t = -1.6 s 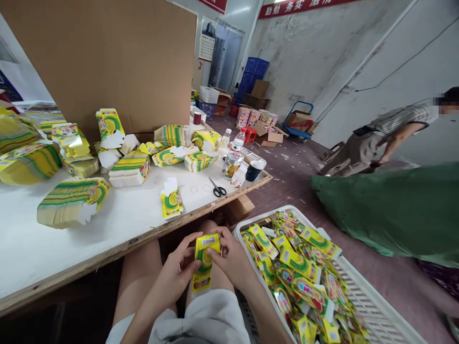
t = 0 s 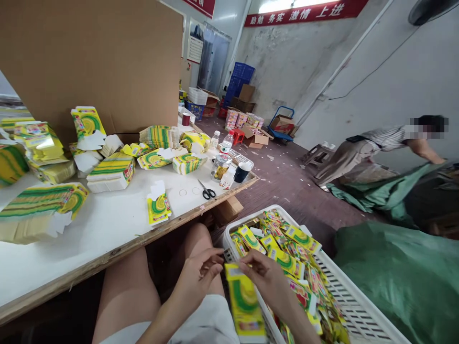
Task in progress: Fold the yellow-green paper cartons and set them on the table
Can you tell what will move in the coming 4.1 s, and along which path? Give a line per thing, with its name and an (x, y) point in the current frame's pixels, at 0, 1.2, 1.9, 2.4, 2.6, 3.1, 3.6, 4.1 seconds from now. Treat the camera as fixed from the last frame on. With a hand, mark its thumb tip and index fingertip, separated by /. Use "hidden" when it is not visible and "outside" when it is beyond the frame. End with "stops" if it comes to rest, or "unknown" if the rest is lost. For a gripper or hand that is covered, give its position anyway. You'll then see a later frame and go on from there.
yellow-green paper carton: (158, 205) hidden (188, 263) (190, 269) (187, 269) (187, 280) (197, 256) (201, 284)
right hand: (247, 262)/(248, 269) (198, 268)/(194, 262) (189, 260)/(189, 258) (204, 252)/(214, 231) (203, 253)/(201, 233) (206, 251)/(207, 268) (203, 254)/(203, 256) (212, 252)/(210, 260)

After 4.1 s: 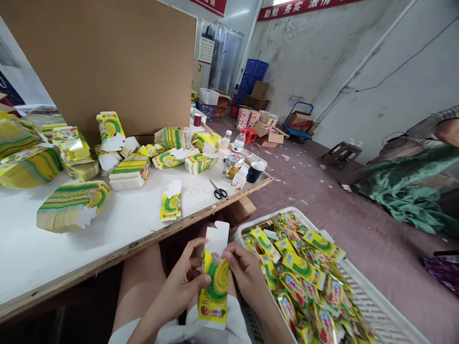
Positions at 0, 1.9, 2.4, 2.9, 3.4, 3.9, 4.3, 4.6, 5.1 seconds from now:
yellow-green paper carton: (171, 204) (171, 204) (168, 201) (166, 201) (183, 243) (192, 261) (196, 258) (205, 248) (213, 283)
right hand: (225, 252)/(222, 260) (225, 241)/(223, 239) (166, 211)/(179, 202) (177, 199)/(180, 197) (196, 242)/(198, 246) (208, 242)/(206, 230) (210, 243)/(215, 225) (210, 244)/(209, 246) (221, 249)/(217, 253)

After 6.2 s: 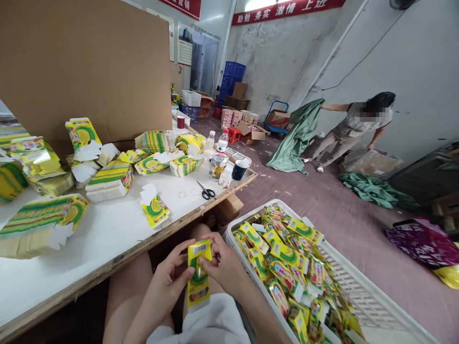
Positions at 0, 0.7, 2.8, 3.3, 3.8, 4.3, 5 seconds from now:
yellow-green paper carton: (154, 208) (154, 208) (171, 233) (179, 262) (186, 246) (194, 267) (193, 265)
left hand: (195, 265)/(195, 241) (198, 265)/(197, 242) (161, 228)/(172, 221) (178, 250)/(189, 240) (183, 247)/(180, 231) (190, 268)/(184, 235) (190, 260)/(189, 235)
right hand: (204, 259)/(201, 241) (205, 259)/(203, 242) (179, 228)/(180, 231) (192, 238)/(187, 232) (193, 240)/(192, 235) (200, 243)/(198, 248) (198, 253)/(196, 234)

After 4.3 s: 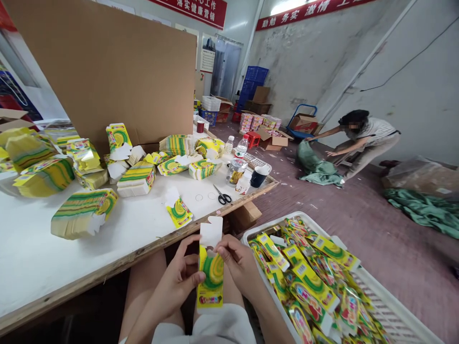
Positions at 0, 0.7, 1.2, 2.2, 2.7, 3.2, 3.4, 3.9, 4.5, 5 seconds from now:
yellow-green paper carton: (179, 211) (179, 211) (179, 211) (177, 209) (181, 245) (189, 255) (195, 249) (199, 267) (199, 263) (200, 262)
left hand: (207, 272)/(202, 238) (207, 264)/(206, 238) (216, 266)/(213, 242) (183, 223)/(182, 216) (184, 235)/(190, 230) (188, 241)/(191, 233) (194, 243)/(199, 236) (197, 260)/(198, 238) (198, 257)/(199, 236) (202, 257)/(203, 235)
right hand: (217, 247)/(215, 253) (214, 257)/(213, 238) (220, 246)/(214, 236) (186, 208)/(187, 205) (195, 240)/(197, 240) (201, 240)/(203, 229) (205, 237)/(205, 239) (211, 243)/(205, 244) (210, 248)/(207, 234) (210, 250)/(211, 235)

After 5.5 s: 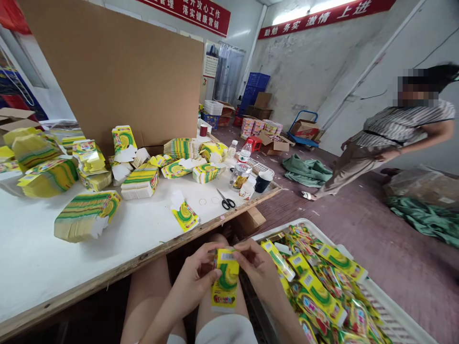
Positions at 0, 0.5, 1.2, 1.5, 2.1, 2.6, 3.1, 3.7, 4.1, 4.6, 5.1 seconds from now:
yellow-green paper carton: (185, 214) (185, 214) (189, 227) (191, 248) (193, 263) (200, 266) (205, 274) (209, 267) (207, 279) (210, 285) (209, 283)
left hand: (224, 268)/(226, 245) (188, 228)/(190, 228) (182, 226)/(187, 220) (190, 241)/(196, 229) (193, 249)/(204, 248) (197, 252)/(203, 242) (204, 258)/(212, 245) (204, 255)/(195, 234) (206, 271)/(205, 243) (210, 273)/(211, 245) (211, 272)/(213, 246)
right hand: (238, 250)/(237, 253) (215, 225)/(216, 224) (198, 220)/(198, 222) unknown

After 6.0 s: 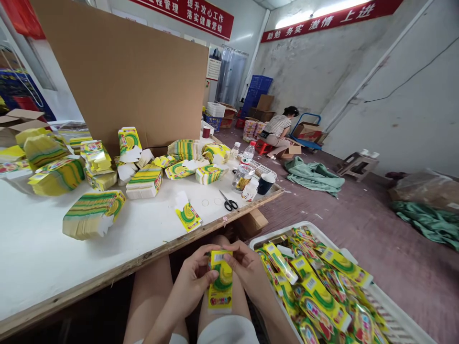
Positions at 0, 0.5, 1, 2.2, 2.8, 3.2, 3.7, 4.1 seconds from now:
yellow-green paper carton: (188, 215) (189, 214) (187, 214) (202, 266) (214, 281) (218, 283) (213, 276) (211, 275)
left hand: (223, 271)/(224, 248) (191, 230)/(192, 226) (192, 230)/(192, 224) (202, 248)/(205, 238) (209, 277)/(208, 253) (213, 273)/(217, 246) (211, 270)/(213, 242) (210, 265)/(211, 240)
right hand: (226, 253)/(224, 252) (226, 229)/(226, 228) (195, 213)/(197, 208) (209, 247)/(208, 248) (223, 256)/(216, 261) (239, 245)/(232, 238) (218, 263)/(216, 241) (217, 255)/(214, 240)

